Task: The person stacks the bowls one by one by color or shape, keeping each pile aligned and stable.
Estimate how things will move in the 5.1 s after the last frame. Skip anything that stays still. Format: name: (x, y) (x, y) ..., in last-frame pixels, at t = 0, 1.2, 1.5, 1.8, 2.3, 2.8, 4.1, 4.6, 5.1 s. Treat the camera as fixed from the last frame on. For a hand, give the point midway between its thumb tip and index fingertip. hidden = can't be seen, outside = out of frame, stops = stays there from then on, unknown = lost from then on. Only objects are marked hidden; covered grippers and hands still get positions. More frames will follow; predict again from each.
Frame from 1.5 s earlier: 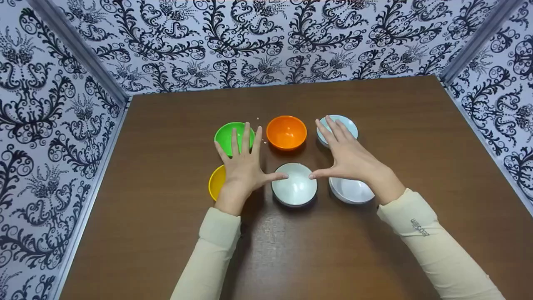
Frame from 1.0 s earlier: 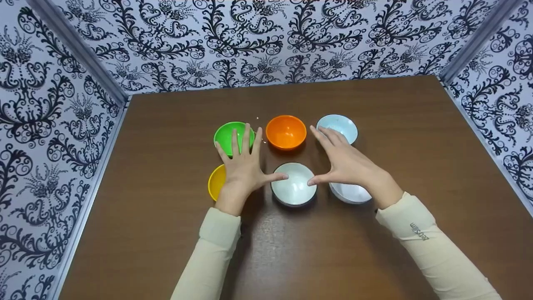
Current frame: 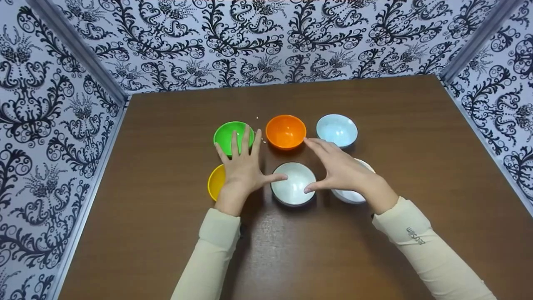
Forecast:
right hand: (305, 167) (300, 176) (298, 177) (297, 179) unknown

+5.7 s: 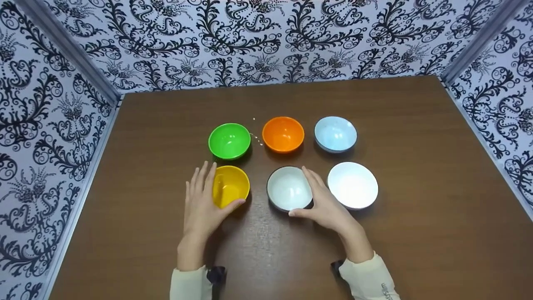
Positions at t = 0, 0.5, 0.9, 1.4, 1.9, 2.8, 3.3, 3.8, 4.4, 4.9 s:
yellow bowl: (229, 186) (229, 186) (229, 186) (229, 187) (229, 187) (232, 181) (245, 177) (266, 173) (281, 175) (284, 176)
left hand: (230, 183) (226, 190) (227, 191) (225, 191) (223, 193) (228, 187) (241, 182) (261, 179) (276, 180) (281, 181)

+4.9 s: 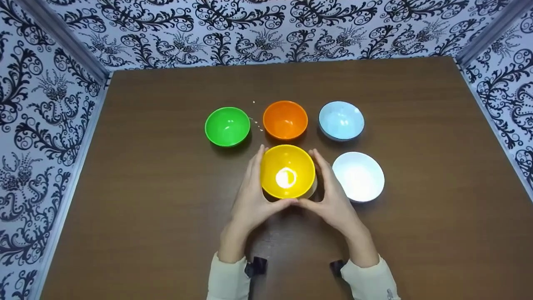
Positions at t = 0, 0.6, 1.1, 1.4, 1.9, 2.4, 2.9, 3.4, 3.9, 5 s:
left hand: (283, 173) (288, 178) (288, 180) (287, 180) (288, 180) (287, 179) (287, 180) (286, 180) (285, 180) (232, 158)

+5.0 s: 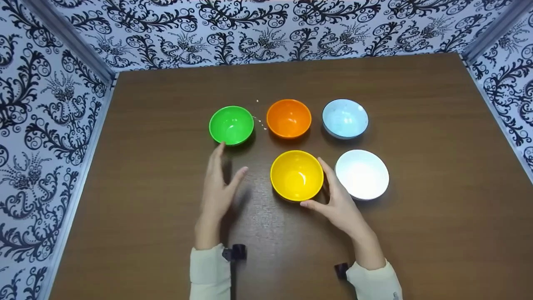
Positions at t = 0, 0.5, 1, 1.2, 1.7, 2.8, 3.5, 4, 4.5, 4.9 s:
left hand: (236, 157) (224, 146) (222, 142) (223, 141) (223, 139) (226, 134) stops

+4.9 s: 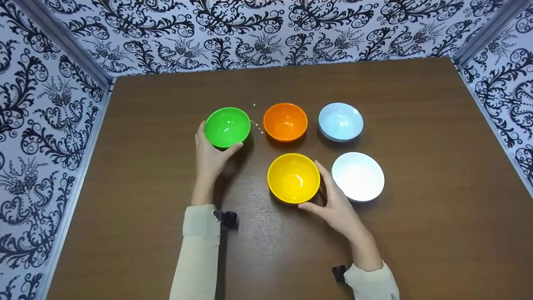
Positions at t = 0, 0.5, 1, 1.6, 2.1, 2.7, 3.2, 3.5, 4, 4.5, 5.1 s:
green bowl: (227, 127) (232, 126) (244, 129) (264, 142) (273, 148) (286, 159) (291, 163) (292, 166) (293, 169) (294, 172) (295, 174)
left hand: (224, 134) (228, 132) (239, 135) (259, 147) (267, 153) (279, 163) (282, 167) (282, 171) (284, 174) stops
right hand: (308, 184) (309, 184) (308, 185) (311, 184) (313, 181) (308, 165) (309, 170) (309, 175) (309, 177) unknown

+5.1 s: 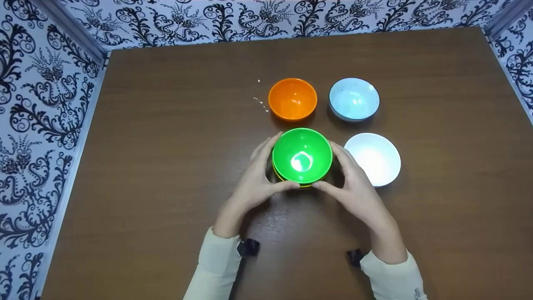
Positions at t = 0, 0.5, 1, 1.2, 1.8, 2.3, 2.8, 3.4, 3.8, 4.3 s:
right hand: (318, 163) (318, 165) (318, 166) (318, 166) (320, 168) (321, 168) (320, 168) (330, 165) (360, 155) (393, 151)

